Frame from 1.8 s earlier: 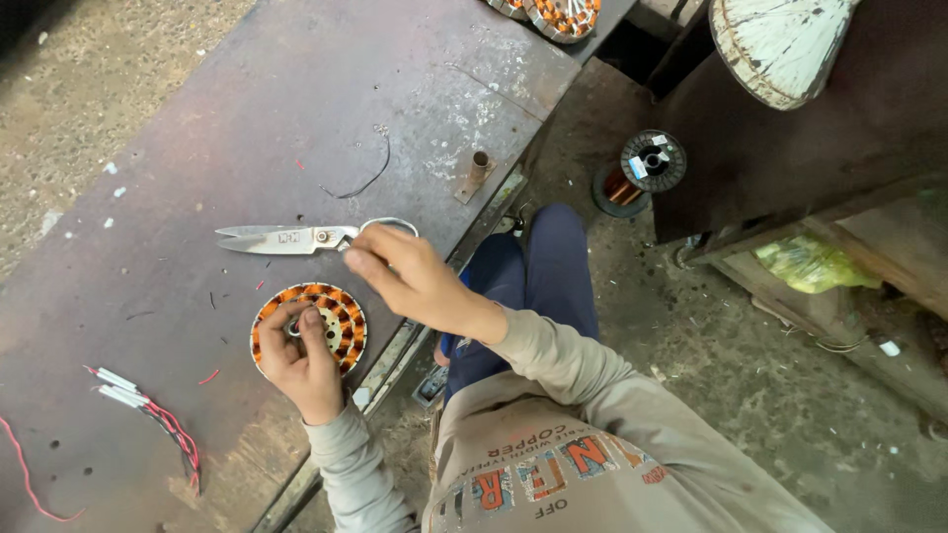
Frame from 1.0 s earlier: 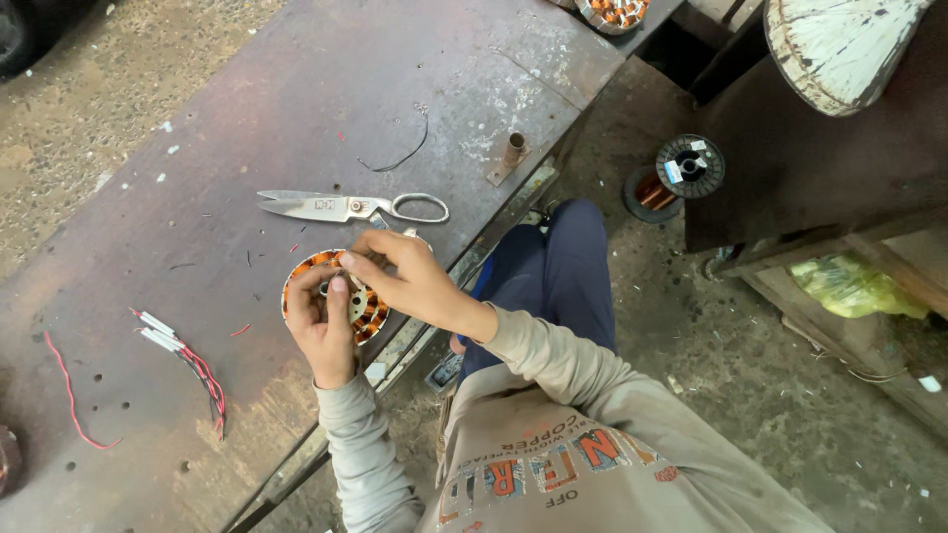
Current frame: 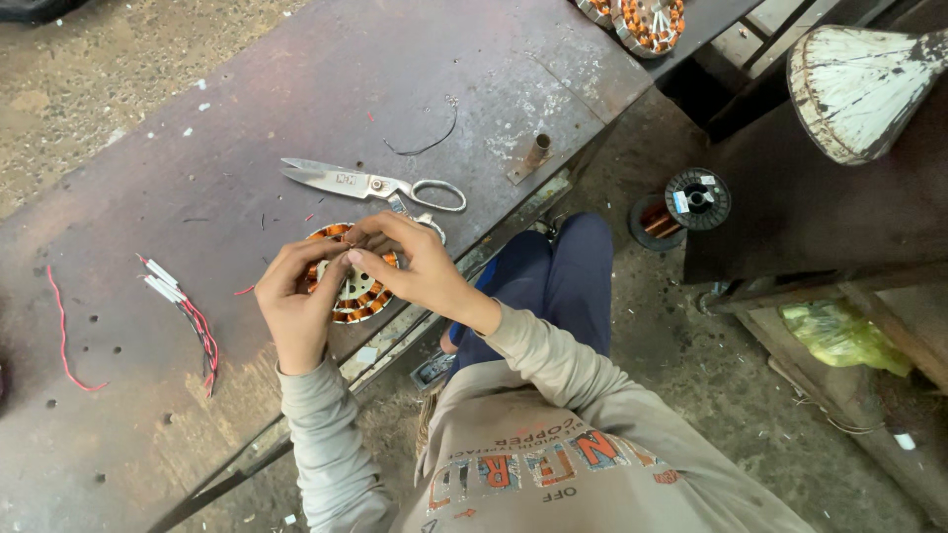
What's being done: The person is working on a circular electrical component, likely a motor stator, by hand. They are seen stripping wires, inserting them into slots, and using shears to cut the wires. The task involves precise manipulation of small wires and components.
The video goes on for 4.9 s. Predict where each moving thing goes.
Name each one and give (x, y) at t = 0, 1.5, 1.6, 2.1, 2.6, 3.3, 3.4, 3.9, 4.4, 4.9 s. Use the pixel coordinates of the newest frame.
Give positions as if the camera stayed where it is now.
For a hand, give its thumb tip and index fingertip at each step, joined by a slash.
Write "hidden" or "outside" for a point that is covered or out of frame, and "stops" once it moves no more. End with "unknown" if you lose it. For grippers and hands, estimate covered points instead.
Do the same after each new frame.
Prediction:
copper-wound motor stator with shaft: (347, 274) (329, 279) (328, 281) (315, 284) (315, 287) (324, 306) (325, 307) (319, 310) (317, 303) (281, 316)
left hand: (344, 260)/(337, 246) (302, 260)/(297, 249) (296, 263)/(295, 252) (285, 269)/(281, 264) (293, 261)/(280, 259) (265, 330)/(262, 319) (268, 336)/(250, 317) (283, 339)/(283, 320) (260, 326)/(255, 318) (186, 339)/(167, 335)
right hand: (359, 258)/(358, 244) (368, 277)/(362, 268) (418, 285)/(416, 275) (591, 290)/(594, 293) (583, 288)/(591, 295) (573, 292)/(583, 295) (575, 292)/(585, 293) (576, 295)/(585, 290) (574, 290)/(583, 288) (556, 300)/(567, 301)

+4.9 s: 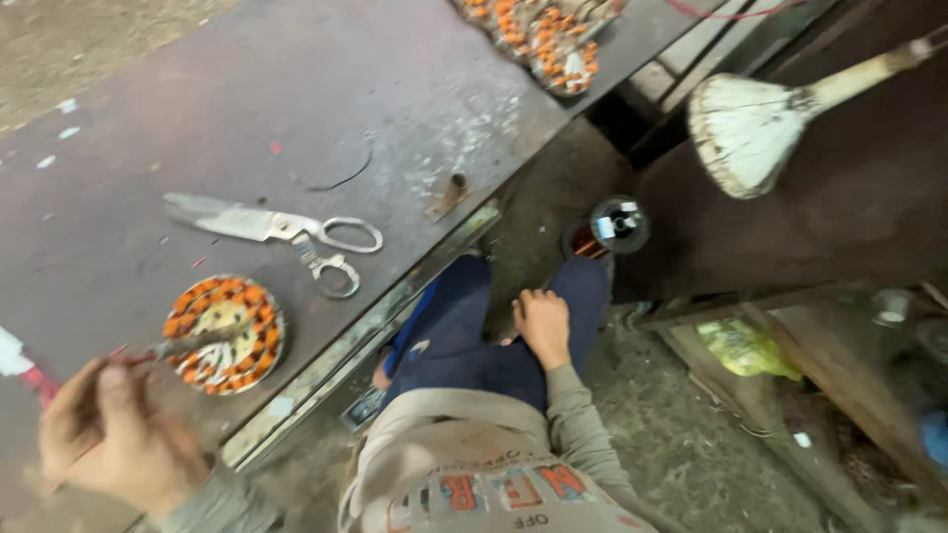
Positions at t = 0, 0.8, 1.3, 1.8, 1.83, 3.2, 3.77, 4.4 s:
copper-wound motor stator with shaft: (224, 335) (247, 314) (260, 307) (255, 323) (256, 321) (702, 65) outside outside
left hand: (117, 365)/(95, 362) (226, 326)/(207, 305) (223, 338)/(197, 316) (186, 350)/(200, 295) (184, 353)/(202, 291) outside outside outside
right hand: (517, 303)/(528, 303) (475, 293)/(480, 296) (210, 328)/(205, 296) (235, 306)/(241, 295) (241, 299)/(246, 293) (693, 43)/(644, 27) outside outside

